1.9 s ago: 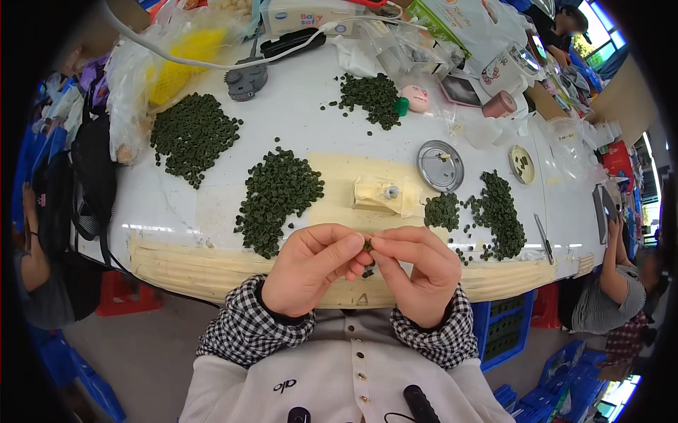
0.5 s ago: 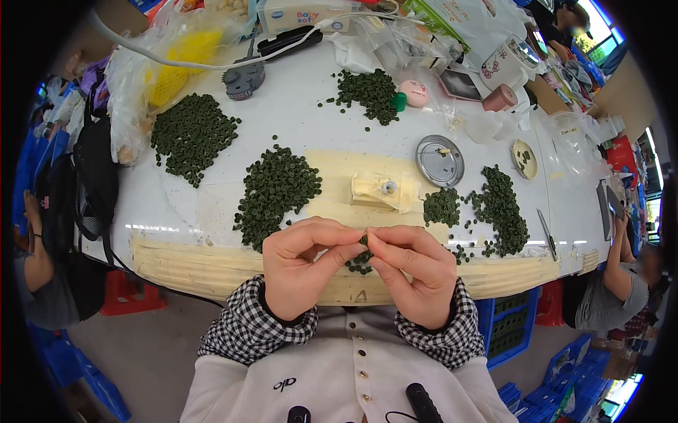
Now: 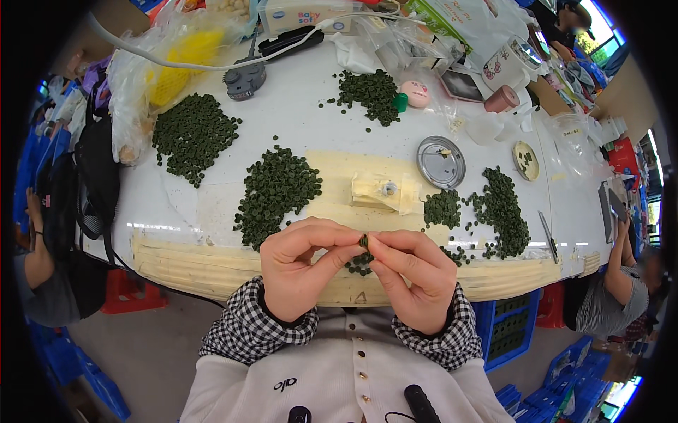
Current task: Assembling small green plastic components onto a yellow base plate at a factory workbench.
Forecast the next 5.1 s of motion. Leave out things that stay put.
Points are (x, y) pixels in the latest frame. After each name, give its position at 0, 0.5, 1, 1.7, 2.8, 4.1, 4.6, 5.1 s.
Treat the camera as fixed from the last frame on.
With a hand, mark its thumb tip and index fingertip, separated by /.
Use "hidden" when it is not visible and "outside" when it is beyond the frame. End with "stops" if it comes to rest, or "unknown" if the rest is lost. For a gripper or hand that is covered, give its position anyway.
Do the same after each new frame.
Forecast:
thin glue applicator needle: (389, 185) (389, 185) (389, 185) (399, 228) (392, 182) stops
small green plastic wheel: (364, 241) (365, 243) (364, 240) (361, 234) (361, 234) (331, 246) hidden hidden
left hand: (354, 251)/(354, 238) (353, 251)/(358, 239) (352, 248)/(353, 233) (349, 243)/(352, 228) (350, 243)/(353, 229) (318, 250)/(322, 240) (283, 224)/(281, 217) (289, 213)/(289, 208)
right hand: (373, 262)/(369, 238) (372, 264)/(368, 240) (377, 259)/(375, 230) (407, 222)/(419, 211) (399, 185)/(412, 179) (441, 242)/(446, 239) (423, 242)/(430, 241) (434, 234)/(430, 230)

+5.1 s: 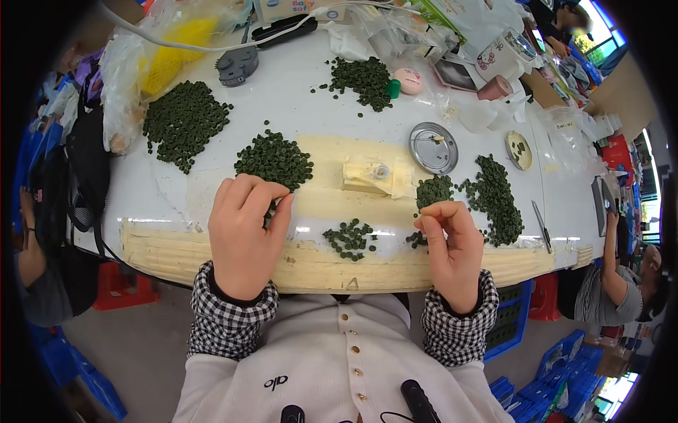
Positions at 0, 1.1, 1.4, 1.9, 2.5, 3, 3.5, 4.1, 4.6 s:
small green plastic wheel: hidden (358, 241) (362, 242) (366, 244) (356, 234) (352, 234) (355, 234) (351, 225) (348, 222)
small green plastic disc: hidden (385, 241) (375, 243) (371, 243) (362, 234) (356, 234) (358, 234) (354, 225) (351, 223)
left hand: (280, 198)/(279, 193) (350, 252)/(353, 231) (354, 253)/(356, 234) (354, 257)/(357, 240) (347, 248)/(346, 228) (342, 241)/(347, 227) (341, 241)/(348, 227) (341, 236)/(345, 219) (339, 232)/(339, 216)
right hand: (427, 220)/(424, 216) (385, 249)/(380, 230) (374, 249)/(373, 230) (371, 250)/(369, 231) (368, 252)/(364, 225) (364, 255)/(361, 229) (364, 256)/(363, 230) (389, 230)/(391, 204) (384, 211)/(386, 188)

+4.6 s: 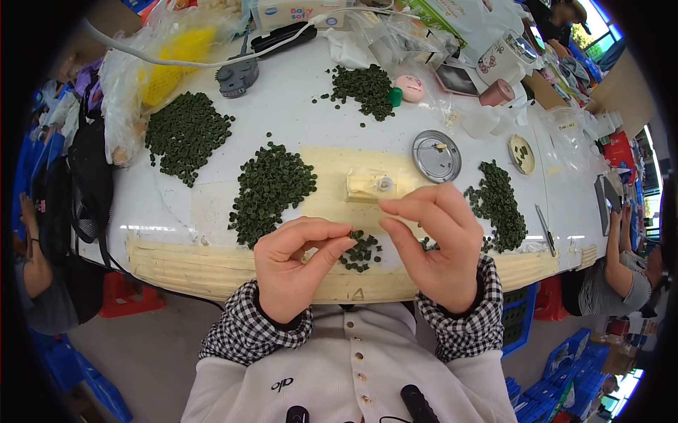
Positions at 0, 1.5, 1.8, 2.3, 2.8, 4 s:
thin glue applicator needle: (386, 180) (382, 180) (386, 180) (380, 224) (372, 226) (391, 173)
right hand: (389, 224)/(390, 202) (394, 190)/(399, 174) (400, 186)/(407, 166) (386, 220)/(394, 209) (372, 226)/(378, 219) (370, 261)/(357, 231)

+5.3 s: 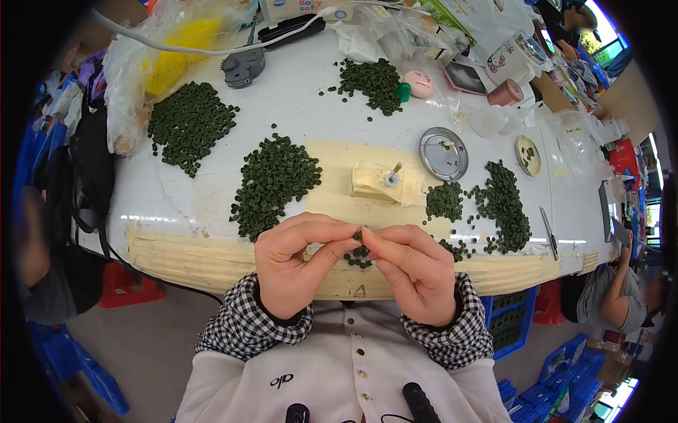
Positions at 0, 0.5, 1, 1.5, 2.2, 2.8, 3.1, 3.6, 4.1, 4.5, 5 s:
small green plastic wheel: (357, 235) (334, 241) hidden hidden hidden hidden hidden hidden hidden hidden hidden
small green plastic disc: (360, 235) (337, 241) hidden hidden hidden hidden hidden hidden hidden hidden hidden
small green plastic wheel: hidden hidden hidden hidden (353, 242) (365, 253) (364, 250) (371, 256) (372, 260) (368, 258) (374, 256)
small green plastic disc: hidden hidden hidden hidden (384, 250) (387, 251) (382, 252) (376, 257) (377, 260) (371, 258) (378, 256)
left hand: (348, 243)/(350, 230) (319, 249)/(325, 237) (295, 225)/(297, 213) (296, 216)/(295, 210) (344, 248)/(357, 233) (354, 263)/(361, 242) (352, 260)/(358, 239) (359, 267)/(365, 249) stops
right hand: (377, 263)/(365, 232) (437, 242)/(439, 230) (423, 243)/(430, 238) (417, 248)/(420, 242) (388, 255)/(380, 242) (392, 255)/(383, 242) (384, 264)/(384, 242) (376, 268)/(377, 249) (377, 270)/(375, 253) (374, 269)/(371, 257) (378, 269)/(375, 248)

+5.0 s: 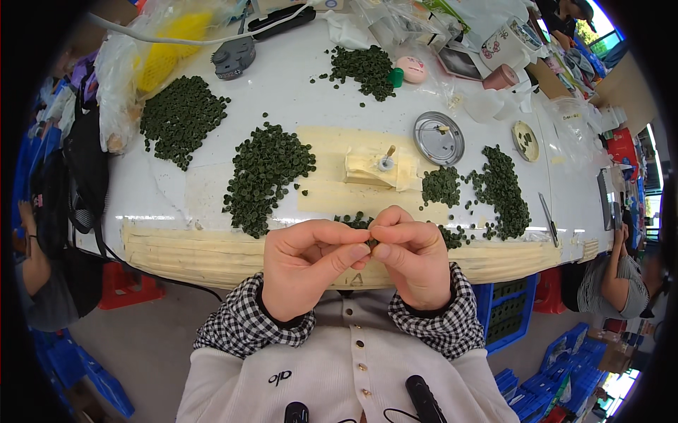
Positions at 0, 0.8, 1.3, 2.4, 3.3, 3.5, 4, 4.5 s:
thin glue applicator needle: (390, 152) (390, 152) (390, 152) (387, 153) (385, 201) (389, 197) (389, 155) (384, 155)
small green plastic wheel: (370, 243) (360, 235) (362, 233) (351, 214) stops
small green plastic disc: (374, 243) (365, 235) (365, 233) (354, 214) stops
left hand: (356, 253)/(360, 236) (348, 247)/(349, 232) (349, 247)/(353, 228) (340, 227)/(343, 207) stops
right hand: (374, 257)/(370, 235) (368, 253)/(366, 230) (371, 250)/(369, 228) (400, 159)/(405, 145) (376, 204)/(381, 195) (379, 198)/(387, 187) (403, 162)/(407, 149) (370, 243)/(362, 214)

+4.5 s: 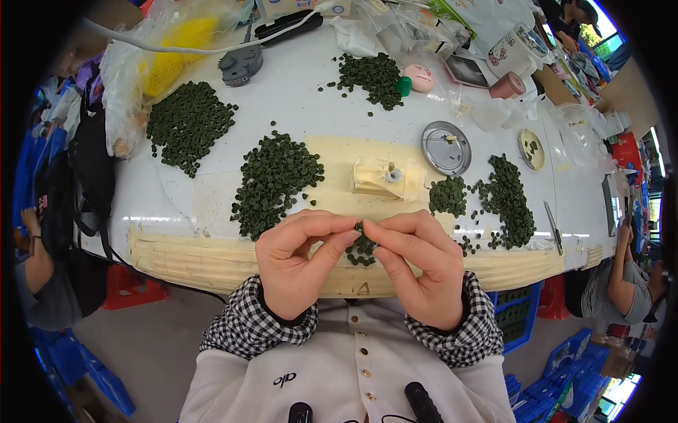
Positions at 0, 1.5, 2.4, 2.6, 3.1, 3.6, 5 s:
small green plastic disc: hidden hidden (383, 244) (384, 240) (381, 238) (383, 241) (371, 249)
left hand: (347, 239)/(351, 221) (309, 209)/(310, 200) (353, 253)/(361, 232) (352, 250)/(360, 231) (355, 251)/(365, 233) (357, 258)/(366, 235) (352, 256)/(363, 241)
right hand: (377, 254)/(370, 226) (410, 243)/(417, 235) (388, 250)/(382, 232) (389, 247)/(380, 231) (385, 245)/(389, 233) (386, 247)/(390, 234) (374, 266)/(373, 241)

